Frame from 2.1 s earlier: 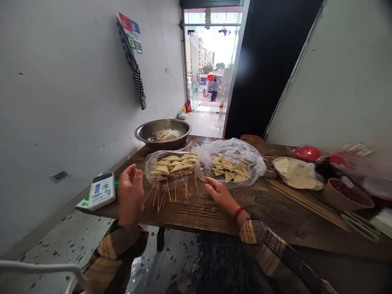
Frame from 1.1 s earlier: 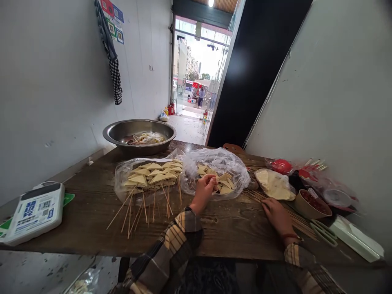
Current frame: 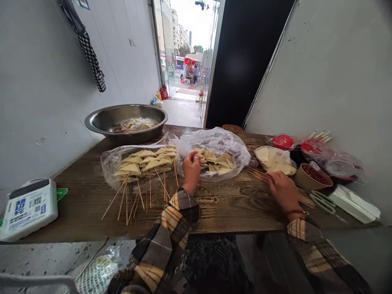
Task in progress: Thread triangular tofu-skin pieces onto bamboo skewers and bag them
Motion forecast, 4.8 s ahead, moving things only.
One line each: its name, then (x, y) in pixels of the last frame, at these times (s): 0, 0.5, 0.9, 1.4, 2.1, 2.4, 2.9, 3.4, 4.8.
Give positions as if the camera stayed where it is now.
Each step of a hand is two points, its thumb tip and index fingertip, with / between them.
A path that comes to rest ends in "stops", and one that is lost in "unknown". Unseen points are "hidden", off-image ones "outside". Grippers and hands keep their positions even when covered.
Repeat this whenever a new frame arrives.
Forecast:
bamboo skewer: hidden (250, 162) (227, 150) (228, 150) (225, 150) (224, 151) (221, 153) stops
left hand: (197, 156)/(198, 153) (230, 182)/(233, 182) (207, 162)/(210, 162) (200, 166)/(204, 159) (198, 163)/(202, 159) (204, 161)/(204, 162) (210, 158)/(206, 155) (215, 162)/(214, 159) (209, 156)/(208, 155)
right hand: (269, 179)/(267, 176) (249, 160)/(246, 159) (228, 156)/(226, 157) (229, 157)/(226, 158) (227, 158)/(224, 160) (226, 158)/(223, 161) (224, 160)/(220, 161) (218, 163)/(214, 162) (223, 160)/(219, 152)

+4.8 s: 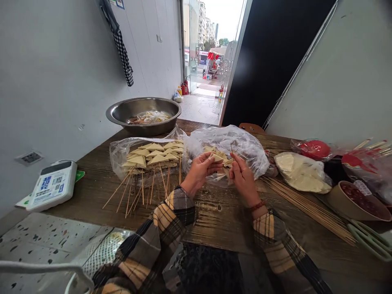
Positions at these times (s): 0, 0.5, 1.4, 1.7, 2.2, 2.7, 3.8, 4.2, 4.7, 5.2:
bamboo skewer: (232, 157) (222, 175) (221, 173) (222, 173) (223, 172) (223, 169) hidden hidden hidden hidden
left hand: (217, 157)/(217, 155) (211, 156)/(211, 153) (212, 157)/(213, 155) (212, 157)/(213, 154) (217, 157)/(217, 153) (221, 159)/(223, 159) (218, 157)/(223, 160) (219, 158)/(225, 161) (219, 158)/(223, 159) (221, 159)/(226, 162)
right hand: (233, 163)/(229, 154) (224, 179)/(216, 171) (223, 177)/(216, 169) (223, 177)/(216, 169) (224, 176)/(217, 168) (224, 173)/(219, 166) (225, 174)/(219, 169) (226, 174)/(220, 169) (226, 173)/(219, 168) (226, 172)/(222, 173)

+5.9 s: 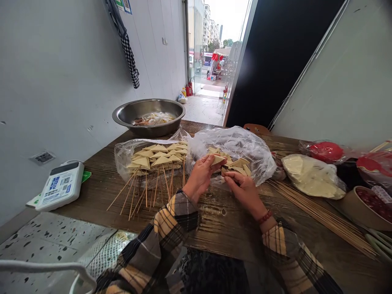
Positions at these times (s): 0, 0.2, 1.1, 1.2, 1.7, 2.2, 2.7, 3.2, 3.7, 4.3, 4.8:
bamboo skewer: (223, 172) (224, 173) (248, 153) (247, 152) (244, 154) (242, 153) (228, 162) (229, 175) stops
triangular tofu-skin piece: (217, 160) (220, 161) (248, 157) (248, 156) (245, 157) (244, 159) (232, 168) (230, 176) stops
left hand: (217, 156)/(222, 159) (219, 156)/(223, 159) (231, 188)/(233, 195) (230, 186)/(233, 191) (228, 182)/(230, 174) (222, 163)/(224, 161) (216, 158)/(217, 156) (211, 157)/(214, 155) (211, 157)/(214, 155) (212, 158)/(214, 154) (216, 157)/(216, 154)
right hand: (226, 178)/(221, 176) (226, 177)/(222, 177) (250, 164)/(245, 164) (250, 165)/(244, 164) (247, 165)/(242, 165) (246, 167)/(241, 166) (237, 177)/(233, 179) (236, 182)/(232, 186) (235, 183)/(231, 187) stops

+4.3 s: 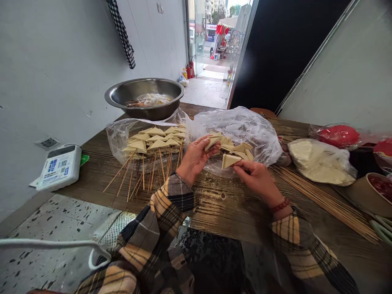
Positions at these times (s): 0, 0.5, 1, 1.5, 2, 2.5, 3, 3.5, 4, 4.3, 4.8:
triangular tofu-skin piece: (213, 143) (215, 144) (217, 145) (218, 143) (218, 143) (220, 143) (221, 143) (221, 144) stops
left hand: (210, 141)/(213, 137) (215, 141)/(216, 137) (218, 143)/(219, 139) (215, 139)/(220, 141) (219, 140)/(222, 142) (221, 142)/(225, 142) (221, 142)/(225, 143) (222, 142)/(227, 145) (224, 143)/(231, 145) (226, 144)/(230, 145) (223, 142)/(228, 143)

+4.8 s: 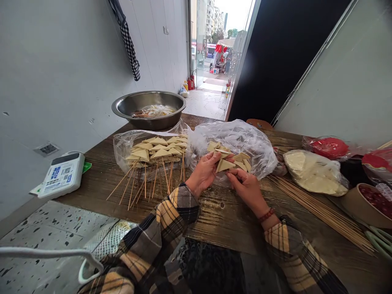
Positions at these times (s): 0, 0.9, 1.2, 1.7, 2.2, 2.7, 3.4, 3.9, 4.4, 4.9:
bamboo skewer: (225, 166) (227, 166) (234, 159) (246, 149) (244, 149) (241, 151) (234, 154) (225, 165) stops
triangular tofu-skin piece: (225, 166) (227, 167) (237, 162) (248, 156) (246, 156) (244, 158) (239, 162) (229, 170) stops
triangular tofu-skin piece: (222, 156) (224, 158) (231, 151) (245, 145) (242, 145) (240, 147) (232, 151) (221, 162) (220, 165) (219, 165)
triangular tofu-skin piece: hidden hidden hidden hidden hidden (218, 157) (216, 153) (211, 148) (207, 147) (207, 147)
left hand: (223, 152)/(228, 153) (228, 155)/(231, 156) (215, 147)/(218, 149) (214, 159)/(217, 155) (214, 154)/(217, 155) (219, 153)/(216, 153) (218, 153)/(215, 151) (206, 149)/(207, 142) (203, 148)/(203, 142) (202, 147)/(202, 142)
right hand: (229, 174)/(226, 178) (230, 173)/(226, 177) (240, 169)/(234, 169) (250, 164)/(244, 162) (248, 164)/(242, 163) (245, 165)/(240, 165) (241, 169)/(235, 170) (233, 177)/(229, 180) stops

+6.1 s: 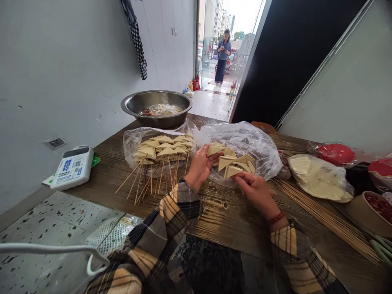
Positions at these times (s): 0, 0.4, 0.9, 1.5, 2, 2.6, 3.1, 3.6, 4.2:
left hand: (210, 144)/(213, 146) (215, 147)/(219, 147) (221, 148)/(224, 149) (220, 149)/(223, 149) (222, 149)/(224, 149) (223, 150)/(226, 150) (214, 144)/(221, 146) (216, 147)/(220, 146) (220, 148)/(224, 148)

